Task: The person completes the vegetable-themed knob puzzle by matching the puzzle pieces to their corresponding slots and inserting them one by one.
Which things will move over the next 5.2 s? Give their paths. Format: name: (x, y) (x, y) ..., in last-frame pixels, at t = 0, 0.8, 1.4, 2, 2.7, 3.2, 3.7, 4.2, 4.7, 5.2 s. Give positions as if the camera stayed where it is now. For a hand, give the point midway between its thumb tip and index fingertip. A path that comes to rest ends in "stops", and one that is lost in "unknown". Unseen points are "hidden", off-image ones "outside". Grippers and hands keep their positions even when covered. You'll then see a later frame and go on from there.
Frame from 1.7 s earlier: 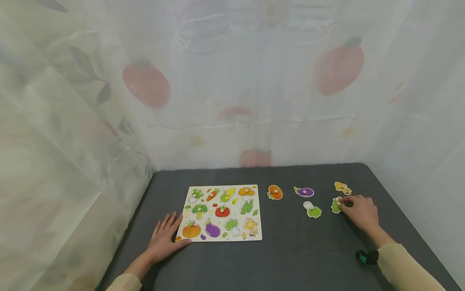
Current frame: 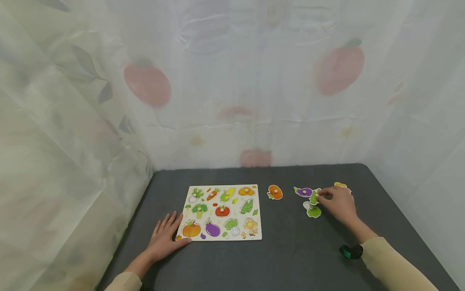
green pea pod puzzle piece: (316, 196) (272, 198) (253, 203) (247, 207) stops
right hand: (314, 198) (269, 199) (249, 203) (244, 206) (242, 207) (243, 207) (243, 208) (243, 208) (243, 208) (253, 205)

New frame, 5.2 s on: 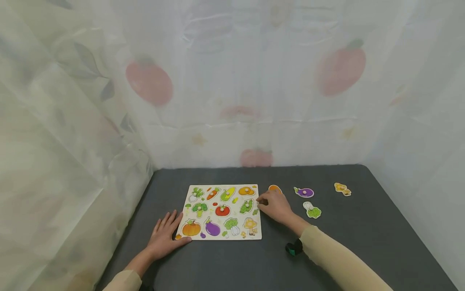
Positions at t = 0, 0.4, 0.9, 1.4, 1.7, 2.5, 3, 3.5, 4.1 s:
right hand: (253, 205) (268, 198) (275, 193) stops

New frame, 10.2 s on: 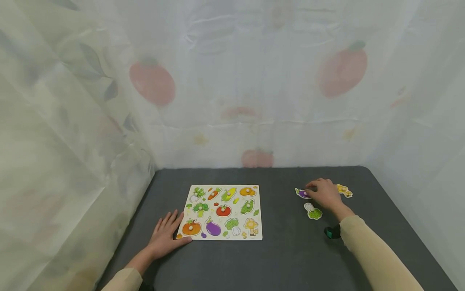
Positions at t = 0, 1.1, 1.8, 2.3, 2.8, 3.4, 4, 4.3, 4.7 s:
purple eggplant puzzle piece: (305, 193) (305, 194) (304, 194) (304, 193) (305, 193) (291, 190) (247, 204) (231, 213) (216, 221)
right hand: (302, 191) (302, 195) (302, 195) (303, 195) (302, 195) (287, 193) (243, 207) (227, 215) (211, 223)

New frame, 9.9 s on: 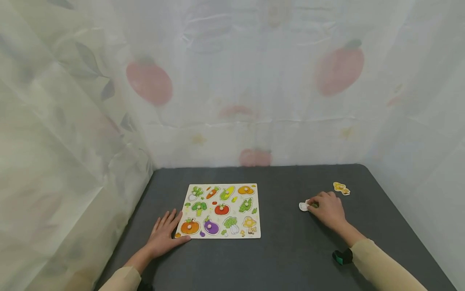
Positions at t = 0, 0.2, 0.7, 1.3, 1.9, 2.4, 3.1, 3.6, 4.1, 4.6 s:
green and white cabbage puzzle piece: (309, 205) (308, 205) (307, 206) (305, 207) (290, 204) (260, 209) (236, 222) (231, 225) stops
right hand: (304, 208) (304, 208) (304, 209) (302, 209) (287, 206) (256, 211) (233, 224) (228, 227) stops

